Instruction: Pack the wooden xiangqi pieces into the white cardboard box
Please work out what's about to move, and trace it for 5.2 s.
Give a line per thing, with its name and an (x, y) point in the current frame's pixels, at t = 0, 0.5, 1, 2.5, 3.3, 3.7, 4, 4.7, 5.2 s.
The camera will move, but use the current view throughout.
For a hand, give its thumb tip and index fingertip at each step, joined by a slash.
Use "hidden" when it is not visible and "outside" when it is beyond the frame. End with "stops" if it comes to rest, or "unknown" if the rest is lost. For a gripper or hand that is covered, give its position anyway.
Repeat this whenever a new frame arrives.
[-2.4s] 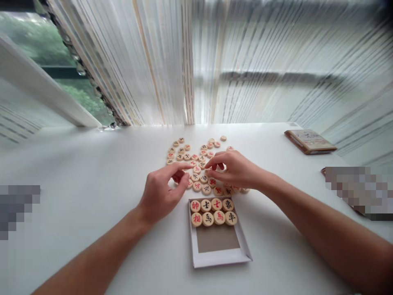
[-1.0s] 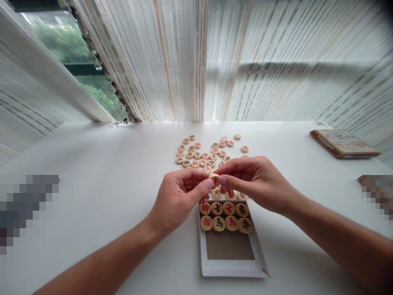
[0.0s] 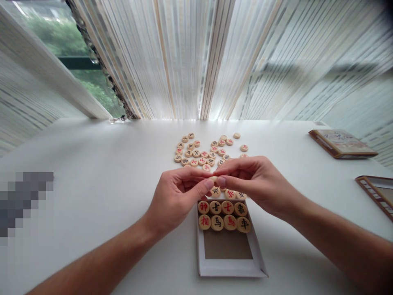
left hand: (224, 187)/(221, 177) (214, 179)/(215, 177) (213, 178)/(213, 166) (223, 192)/(218, 174) (226, 193)/(222, 179) (224, 196)/(221, 180) (224, 186)/(218, 176) (222, 190)/(221, 179) (222, 192)/(215, 176)
right hand: (214, 189)/(213, 178) (217, 179)/(208, 169) (218, 176)/(211, 168) (216, 178)/(213, 179) (213, 194)/(215, 180) (212, 189)/(215, 185) (214, 180)/(208, 174) (212, 194)/(214, 181) (214, 198)/(209, 171)

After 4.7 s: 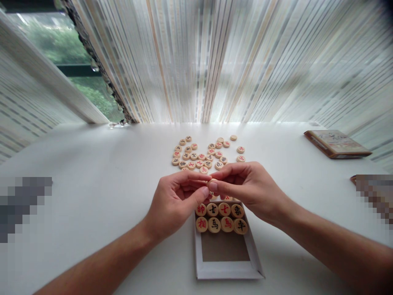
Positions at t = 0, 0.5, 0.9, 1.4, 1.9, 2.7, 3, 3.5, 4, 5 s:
round wooden xiangqi piece with red chariot character: (212, 184) (209, 184) (208, 178) (207, 176) (208, 176) (210, 182) (214, 187) (211, 183) (214, 188) (212, 186)
left hand: (217, 192)/(216, 182) (217, 194)/(210, 179) (213, 190)/(209, 177) (213, 185)/(207, 170) (212, 182)/(208, 170) (218, 197)/(215, 175) (217, 198)/(223, 182) (218, 197)/(217, 176) (219, 198)/(222, 178) (221, 198)/(216, 180)
right hand: (207, 196)/(210, 183) (209, 200)/(204, 174) (208, 194)/(207, 176) (210, 190)/(207, 170) (209, 192)/(202, 172) (208, 189)/(209, 191) (204, 199)/(211, 195) (209, 185)/(207, 190) (206, 201)/(213, 196) (211, 194)/(205, 193)

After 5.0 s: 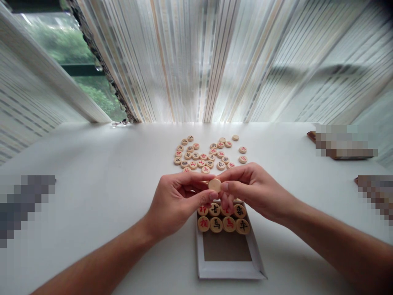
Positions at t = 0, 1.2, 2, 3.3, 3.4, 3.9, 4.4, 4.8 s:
round wooden xiangqi piece with red chariot character: (214, 185) (218, 194) (209, 247) (204, 240) stops
left hand: (223, 198)/(219, 180) (212, 195)/(217, 199) (202, 184)/(212, 185) (200, 184)/(210, 185) (199, 183)/(209, 184) (194, 174)/(201, 173) (192, 173)/(197, 171) (192, 175)/(200, 174)
right hand: (213, 194)/(207, 193) (215, 204)/(208, 202) (210, 249)/(215, 259) (205, 247)/(212, 253) (207, 247)/(212, 252) (206, 248)/(221, 263) (232, 154)/(227, 152) (230, 155)/(224, 145)

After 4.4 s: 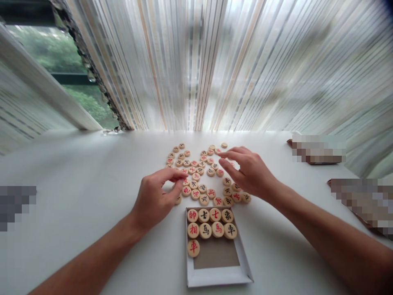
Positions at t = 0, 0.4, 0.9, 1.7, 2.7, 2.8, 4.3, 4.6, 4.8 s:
round wooden xiangqi piece with red chariot character: (217, 151) (220, 155) (223, 160) (210, 178) (202, 193) (202, 192) (202, 187) (204, 188) (207, 191)
left hand: (182, 180)/(187, 178) (182, 182)/(190, 181) (183, 182)/(190, 181) (191, 186)/(197, 183) (205, 195)/(206, 192) (207, 197)/(206, 192) (206, 195)/(204, 180) (208, 196)/(207, 180) (208, 198)/(210, 183)
right hand: (220, 161)/(216, 159) (219, 161)/(214, 152) (222, 162)/(220, 158) (207, 186)/(201, 178) (203, 203)/(204, 194) (203, 206)/(204, 195) (201, 204)/(196, 181) (199, 202)/(198, 185) (198, 202)/(204, 194)

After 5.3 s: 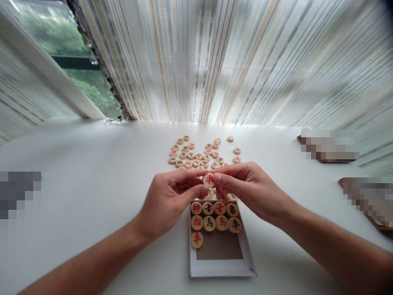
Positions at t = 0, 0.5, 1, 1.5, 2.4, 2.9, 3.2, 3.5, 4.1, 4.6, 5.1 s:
round wooden xiangqi piece with red chariot character: (209, 179) (213, 183) (214, 187) (213, 187) (211, 184) (208, 180) (210, 179) (208, 177) (207, 176) (209, 178) (210, 184)
left hand: (213, 190)/(215, 171) (214, 192)/(218, 174) (217, 202)/(226, 181) (218, 199)/(221, 180) (213, 189)/(213, 175) (213, 186)/(207, 176) (209, 187)/(208, 178) (211, 190)/(208, 173) (211, 188)/(208, 171) (211, 187)/(210, 177) (215, 198)/(215, 177)
right hand: (208, 180)/(204, 184) (203, 201)/(203, 184) (203, 197)/(213, 195) (206, 201)/(213, 193) (210, 198)/(201, 186) (206, 194)/(201, 178) (207, 188)/(204, 176) (207, 192)/(205, 174) (209, 196)/(203, 170) (208, 186)/(202, 183) (204, 198)/(210, 198)

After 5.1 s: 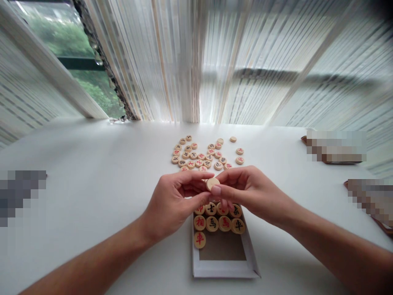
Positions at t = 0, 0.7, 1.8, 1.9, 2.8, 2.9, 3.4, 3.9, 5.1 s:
round wooden xiangqi piece with red chariot character: (213, 184) (215, 190) (215, 193) (215, 193) (212, 187) (211, 187) (213, 192) (216, 193) hidden
left hand: (218, 198)/(219, 178) (224, 205)/(226, 182) (220, 201)/(222, 188) (219, 201)/(222, 188) (213, 189)/(211, 183) (211, 189)/(210, 186) (208, 190)/(211, 193) (209, 196)/(214, 200) (197, 180)/(205, 186)
right hand: (208, 198)/(213, 198) (211, 187)/(216, 199) (209, 200)/(213, 201) (208, 199)/(213, 201) (212, 196)/(208, 187) (212, 198)/(209, 188) (209, 204)/(209, 188) (211, 208)/(208, 195) (207, 259)/(197, 257)

